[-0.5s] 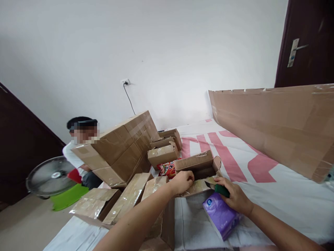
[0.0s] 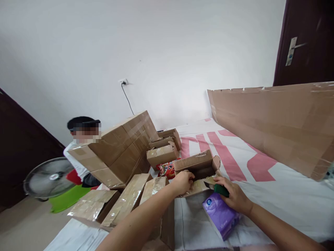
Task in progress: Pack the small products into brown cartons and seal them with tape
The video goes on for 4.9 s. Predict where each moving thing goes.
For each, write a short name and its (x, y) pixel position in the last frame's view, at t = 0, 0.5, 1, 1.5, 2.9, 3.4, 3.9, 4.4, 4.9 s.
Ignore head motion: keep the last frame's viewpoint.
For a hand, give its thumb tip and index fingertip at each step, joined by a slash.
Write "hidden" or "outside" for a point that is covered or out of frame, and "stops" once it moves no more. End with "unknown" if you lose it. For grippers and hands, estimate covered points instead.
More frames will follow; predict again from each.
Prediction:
green utility knife: (218, 189) (213, 183) (206, 180) (211, 175) (226, 191) (226, 191) (226, 191) (226, 191) (221, 195)
small open brown carton: (197, 175) (196, 175) (194, 176) (193, 179) (192, 182) (190, 189) stops
left hand: (191, 182)/(196, 181) (196, 181)/(194, 181) (196, 180)/(195, 180) (194, 178)/(193, 179) (197, 180)/(195, 181) (197, 176)/(194, 180) (188, 198)/(189, 194) (182, 198)/(188, 189) (189, 190)/(194, 190)
right hand: (221, 193)/(215, 184) (214, 188)/(208, 177) (211, 183)/(202, 174) (211, 178)/(200, 177) (193, 188)/(192, 189) (195, 192)/(195, 191) (196, 189)/(195, 194) (204, 186)/(200, 181) (227, 196)/(219, 193)

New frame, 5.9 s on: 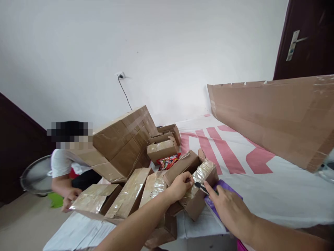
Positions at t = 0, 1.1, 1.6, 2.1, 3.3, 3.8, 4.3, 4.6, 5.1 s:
green utility knife: (207, 191) (208, 190) (210, 188) (206, 174) stops
left hand: (194, 185)/(193, 184) (198, 185)/(198, 184) (197, 180)/(195, 180) (198, 180)/(194, 180) (192, 188)/(198, 191) (197, 190)/(203, 184) (198, 192)/(201, 191) (198, 193)/(198, 194) (188, 184)/(190, 187)
right hand: (217, 195)/(205, 184) (217, 199)/(207, 185) (217, 197)/(209, 184) (197, 175)/(202, 168) (202, 177)/(203, 172) (199, 176)/(203, 173) (202, 177)/(203, 173) stops

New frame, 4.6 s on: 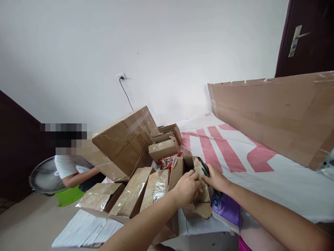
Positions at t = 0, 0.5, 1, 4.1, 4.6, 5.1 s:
green utility knife: (206, 171) (206, 171) (207, 171) (289, 189) stops
small open brown carton: (193, 187) (194, 187) (195, 186) (190, 180) (216, 152) (216, 152)
purple tissue pack: (226, 211) (226, 211) (226, 211) (226, 211) (226, 211) (228, 188)
left hand: (199, 191)/(198, 192) (188, 183)/(191, 185) (197, 188)/(199, 189) (195, 204)/(185, 200) (204, 162)/(197, 161) (225, 204)/(211, 179)
right hand: (203, 175)/(204, 171) (203, 175)/(204, 169) (204, 176)/(204, 169) (197, 161)/(196, 154) (235, 159)/(237, 155) (230, 183)/(226, 173)

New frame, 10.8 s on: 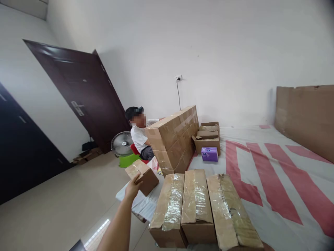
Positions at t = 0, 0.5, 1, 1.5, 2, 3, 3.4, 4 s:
green utility knife: hidden hidden outside outside outside (305, 233) (305, 230) hidden
taped brown carton: (231, 213) (227, 216) (236, 211) (228, 202) outside outside outside outside
taped brown carton: (197, 206) (198, 203) (239, 208) stops
taped brown carton: (170, 208) (172, 207) (209, 206) stops
taped brown carton: (142, 176) (160, 203) (186, 191) stops
left hand: (146, 179)/(140, 174) (138, 215)/(140, 205) outside/(263, 244) (253, 230)/(238, 209) outside/(280, 249) outside/(265, 237) outside/(266, 239) outside/(270, 241)

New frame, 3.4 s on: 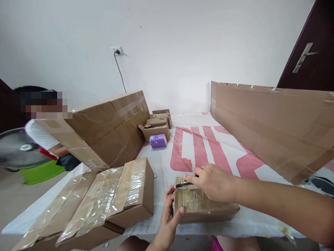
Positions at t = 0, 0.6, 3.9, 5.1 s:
green utility knife: (190, 183) hidden (260, 201) hidden
taped brown carton: (205, 199) (206, 198) (205, 149) (205, 149)
pink wet wipes pack: hidden hidden (221, 195) (207, 166)
right hand: (201, 185)/(187, 179) (238, 181)/(230, 188) (235, 211)/(232, 187) (215, 172)/(224, 154)

